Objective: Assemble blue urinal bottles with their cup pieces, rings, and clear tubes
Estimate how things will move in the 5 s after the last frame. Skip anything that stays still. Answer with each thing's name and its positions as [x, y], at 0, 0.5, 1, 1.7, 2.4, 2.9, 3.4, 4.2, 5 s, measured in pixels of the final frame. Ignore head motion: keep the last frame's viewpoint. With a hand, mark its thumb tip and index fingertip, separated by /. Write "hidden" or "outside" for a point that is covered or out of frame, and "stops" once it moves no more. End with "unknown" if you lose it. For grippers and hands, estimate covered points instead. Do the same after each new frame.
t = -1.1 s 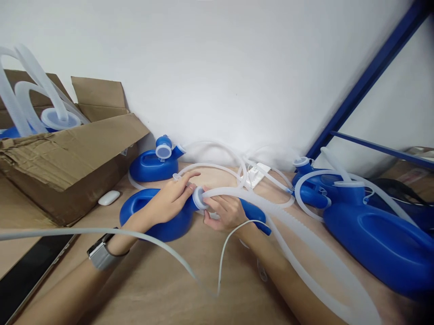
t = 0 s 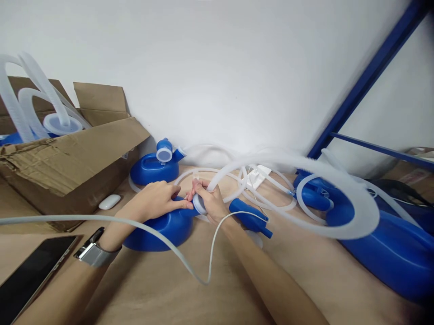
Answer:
blue urinal bottle: [157, 227] [156, 227] [158, 226] [164, 211] [161, 216] [158, 216] [160, 215] [160, 214] [158, 211]
clear tube with cap: [201, 201] [212, 186] [219, 194] [215, 191] [226, 192] [235, 189] [237, 186] [224, 178] [244, 188]
white plastic ring: [195, 204] [199, 203] [202, 200] [202, 210] [204, 200] [200, 199] stops
left hand: [192, 198]/[176, 199] [192, 201]/[175, 199] [190, 203]/[190, 181] [199, 221]/[196, 222] [205, 213]/[200, 188] [202, 212]/[195, 189] [204, 214]/[195, 192] [202, 215]/[195, 191] [197, 210]/[196, 187]
right hand: [191, 180]/[192, 195] [208, 160]/[206, 172] [223, 178]/[211, 183] [232, 182]/[197, 192] [213, 189]/[212, 230] [194, 209]/[200, 211] [190, 219]/[205, 209] [188, 220]/[206, 208] [262, 193]/[217, 207]

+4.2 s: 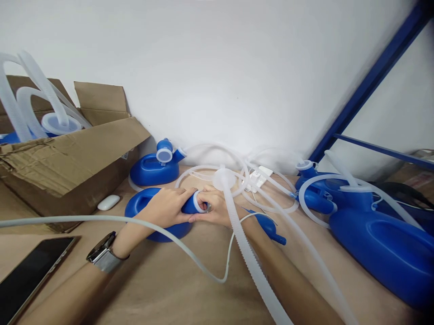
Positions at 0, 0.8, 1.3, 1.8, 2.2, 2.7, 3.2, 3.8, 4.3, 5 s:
blue urinal bottle: [159, 216] [156, 213] [152, 210] [149, 209] [152, 212] [154, 215] stops
clear tube with cap: [224, 180] [244, 191] [269, 233] [203, 251] stops
white plastic ring: [200, 201] [198, 201] [193, 195] [191, 196] [193, 195] [197, 198] [200, 201] [201, 202] [199, 199] [199, 199]
left hand: [201, 217]/[195, 192] [197, 212]/[195, 188] [190, 205]/[197, 182] [193, 204]/[196, 188] [190, 210]/[188, 186] [193, 212]/[192, 192] [198, 215]/[195, 196] [198, 216]/[198, 194] [199, 213]/[190, 198] [199, 211]/[190, 198]
right hand: [187, 222]/[206, 210] [263, 196]/[217, 209] [262, 232]/[254, 225] outside [202, 196]/[200, 192] [197, 190]/[197, 189] [197, 191]/[197, 194] [199, 192]/[196, 193] [192, 214]/[203, 208] [188, 213]/[204, 207]

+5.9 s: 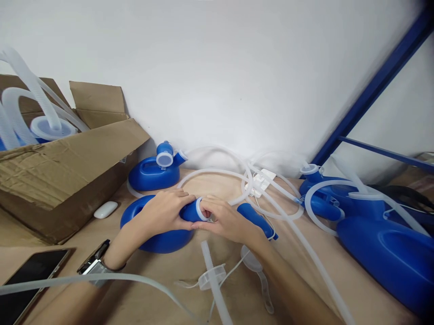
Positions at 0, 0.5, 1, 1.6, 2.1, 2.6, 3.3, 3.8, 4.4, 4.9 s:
blue urinal bottle: [159, 226] [159, 226] [159, 224] [160, 224] [156, 221] [156, 221] [152, 219] stops
white plastic ring: [203, 209] [203, 209] [202, 210] [202, 212] [227, 196] [250, 255] [283, 256] [287, 263] stops
white plastic ring: [217, 219] [217, 219] [217, 219] [217, 219] [217, 219] [217, 219] [217, 219] [220, 217] [221, 220] [232, 225]
blue cup piece with handle: [255, 220] [255, 220] [255, 220] [255, 220] [255, 220] [255, 220] [255, 220] [260, 228] [259, 230] [267, 236]
left hand: [201, 223]/[192, 203] [201, 225]/[192, 205] [202, 226]/[195, 204] [200, 223]/[193, 203] [195, 222]/[190, 201] [195, 220]/[189, 201] [191, 209]/[191, 181] [227, 231]/[222, 230] [224, 223]/[217, 221] [241, 233]/[235, 214]
right hand: [191, 227]/[210, 218] [191, 228]/[210, 219] [192, 230]/[208, 221] [191, 225]/[209, 223] [219, 204]/[236, 208] [249, 276]/[257, 273] [275, 245]/[279, 253] [259, 235]/[258, 212] [256, 238]/[259, 214] [256, 243]/[266, 221]

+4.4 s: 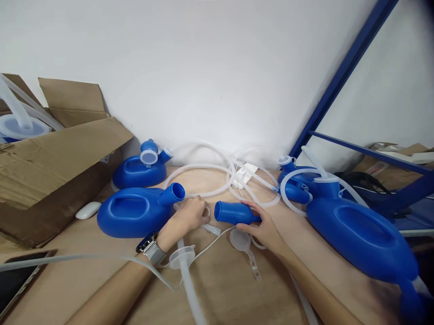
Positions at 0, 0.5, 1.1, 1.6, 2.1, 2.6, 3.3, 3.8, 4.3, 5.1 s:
white plastic ring: [260, 241] [260, 241] [260, 241] [260, 241] [260, 241] [260, 241] [260, 241] [260, 241] [260, 241] [265, 230]
white plastic ring: [206, 211] [214, 213] [216, 217] [218, 221] [218, 221] [220, 223] [222, 223] [214, 221] [203, 208] [203, 209]
blue cup piece with handle: [235, 213] [237, 215] [238, 219] [240, 224] [239, 224] [240, 226] [242, 226] [235, 226] [223, 210] [217, 212]
left hand: [208, 213]/[203, 213] [220, 218]/[217, 203] [221, 226]/[219, 205] [223, 232]/[221, 207] [224, 233]/[222, 208] [227, 235]/[224, 209] [224, 235]/[227, 210] [218, 232]/[224, 209] [209, 218]/[210, 196] [207, 219]/[212, 199]
right hand: [236, 223]/[240, 203] [236, 227]/[244, 207] [244, 224]/[240, 204] [240, 238]/[239, 211] [242, 235]/[237, 209] [239, 235]/[235, 211] [242, 233]/[237, 211] [240, 238]/[232, 207] [247, 246]/[237, 218] [261, 225]/[248, 213]

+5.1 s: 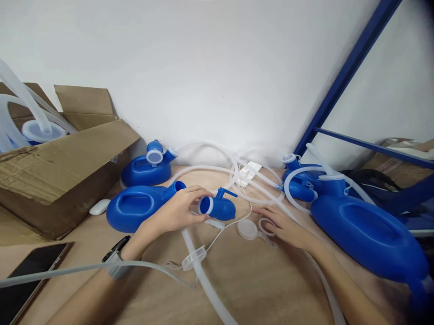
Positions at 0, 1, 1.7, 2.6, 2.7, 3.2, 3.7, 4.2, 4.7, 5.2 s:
blue urinal bottle: [141, 209] [141, 209] [141, 209] [148, 216] stops
white plastic ring: [267, 227] [255, 222] [246, 221] [188, 193] [188, 193] stops
left hand: [210, 215]/[215, 196] [217, 212]/[218, 202] [184, 179]/[182, 170] [183, 208]/[182, 189] [184, 208]/[181, 189] [184, 208]/[180, 189] [183, 205]/[183, 188] [181, 205]/[180, 192] stops
right hand: [264, 223]/[251, 211] [255, 215]/[248, 210] [242, 215]/[238, 214] [188, 182]/[180, 182] [187, 183]/[180, 182] [185, 181]/[174, 186] [166, 206]/[174, 182] [173, 199]/[174, 177] [173, 197]/[175, 181] [175, 196]/[175, 181]

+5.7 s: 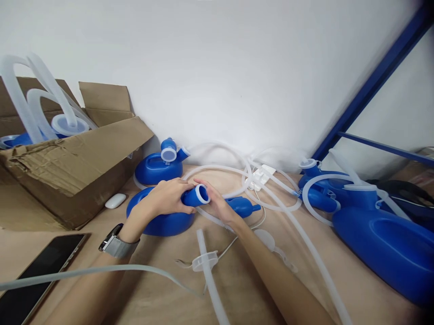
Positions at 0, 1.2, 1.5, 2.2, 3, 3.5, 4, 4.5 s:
right hand: [203, 188]/[192, 180] [207, 187]/[201, 182] [201, 198]/[200, 180] [204, 195]/[197, 181] [208, 190]/[199, 181] [209, 188]/[202, 185] [208, 187]/[202, 187] [227, 256]/[221, 235]

